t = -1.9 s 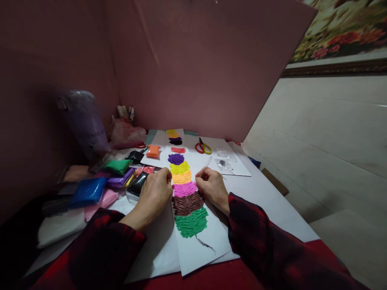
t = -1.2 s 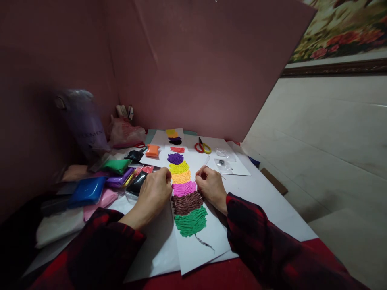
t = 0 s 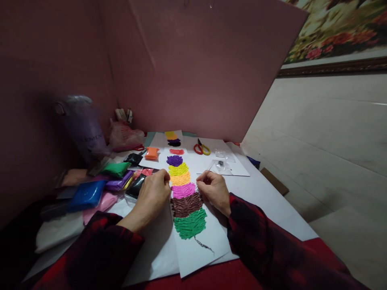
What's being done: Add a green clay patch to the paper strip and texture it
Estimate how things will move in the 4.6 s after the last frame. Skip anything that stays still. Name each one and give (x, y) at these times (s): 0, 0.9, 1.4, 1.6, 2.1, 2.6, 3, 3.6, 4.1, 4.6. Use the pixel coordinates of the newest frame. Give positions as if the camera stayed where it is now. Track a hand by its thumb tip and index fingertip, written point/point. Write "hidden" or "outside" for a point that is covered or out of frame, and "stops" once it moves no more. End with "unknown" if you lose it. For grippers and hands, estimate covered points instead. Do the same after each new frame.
clear plastic sculpting tool: (206, 174) (194, 178) (162, 178) stops
left hand: (164, 181)/(170, 182) (196, 187)/(194, 189) (169, 183)/(169, 181) (169, 185)/(170, 186) (171, 186)/(171, 187) (173, 185)/(172, 187) (171, 187)/(170, 191) (168, 188)/(169, 188) stops
right hand: (199, 183)/(198, 183) (190, 188)/(193, 175) (197, 174)/(198, 180) (196, 175)/(197, 180) (197, 177)/(197, 180) (197, 178)/(197, 180) (197, 178)/(197, 181) (197, 178)/(197, 181) stops

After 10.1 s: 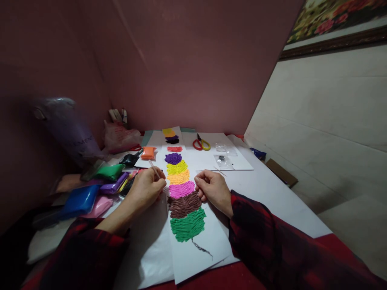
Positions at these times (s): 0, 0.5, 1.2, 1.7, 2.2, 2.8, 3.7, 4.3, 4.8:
left hand: (162, 183)/(165, 182) (160, 183)/(163, 182) (160, 182)/(163, 181) (161, 179)/(162, 179) (165, 186)/(167, 184) (165, 187)/(167, 185) (164, 185)/(165, 183) (167, 190)/(170, 187) (165, 191)/(167, 191)

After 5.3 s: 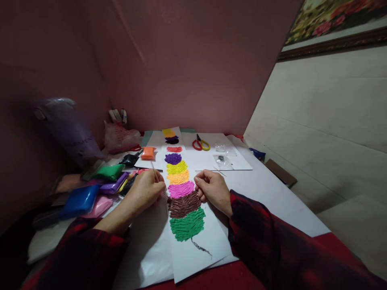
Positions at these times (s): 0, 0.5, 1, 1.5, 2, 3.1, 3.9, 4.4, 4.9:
white paper strip with multicolored clay feather: (183, 193) (183, 193) (183, 193) (183, 193) (183, 193) (183, 193) (183, 193) (183, 193) (175, 203)
clear plastic sculpting tool: (157, 176) (159, 176) (160, 177) (159, 177) (165, 179) (161, 177) (149, 167) (152, 175) (146, 168)
left hand: (162, 188)/(164, 188) (165, 187)/(167, 184) (166, 190)/(167, 187) (166, 187)/(168, 185) (173, 187)/(174, 186) (167, 191)/(169, 188) (159, 163)/(159, 171) (156, 163)/(158, 173) (162, 167)/(164, 172)
right hand: (194, 179)/(195, 182) (195, 179)/(195, 182) (195, 179)/(196, 182) (196, 179)/(196, 182) (196, 179)/(195, 182) (196, 179)/(196, 182) (203, 167)/(204, 172) (201, 170)/(202, 172) (192, 182)/(195, 176)

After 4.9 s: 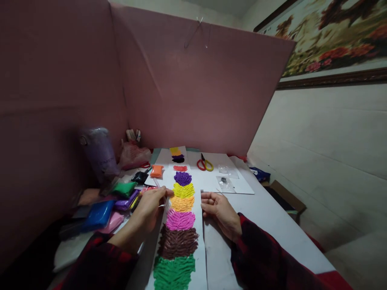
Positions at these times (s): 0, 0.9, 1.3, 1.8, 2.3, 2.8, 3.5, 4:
white paper strip with multicolored clay feather: (181, 223) (194, 198) (195, 198) (190, 191) (195, 187) (194, 186) stops
clear plastic sculpting tool: (158, 188) (167, 181) (174, 183) (167, 181) (171, 182) stops
left hand: (172, 187)/(173, 192) (179, 187)/(179, 189) (184, 191)/(186, 195) (183, 188)/(180, 191) stops
right hand: (198, 203)/(200, 197) (209, 186)/(208, 185) (211, 184)/(208, 183) (206, 191)/(204, 185) (209, 187)/(209, 182) (209, 187)/(208, 180) (209, 190)/(208, 181) (208, 191)/(207, 180)

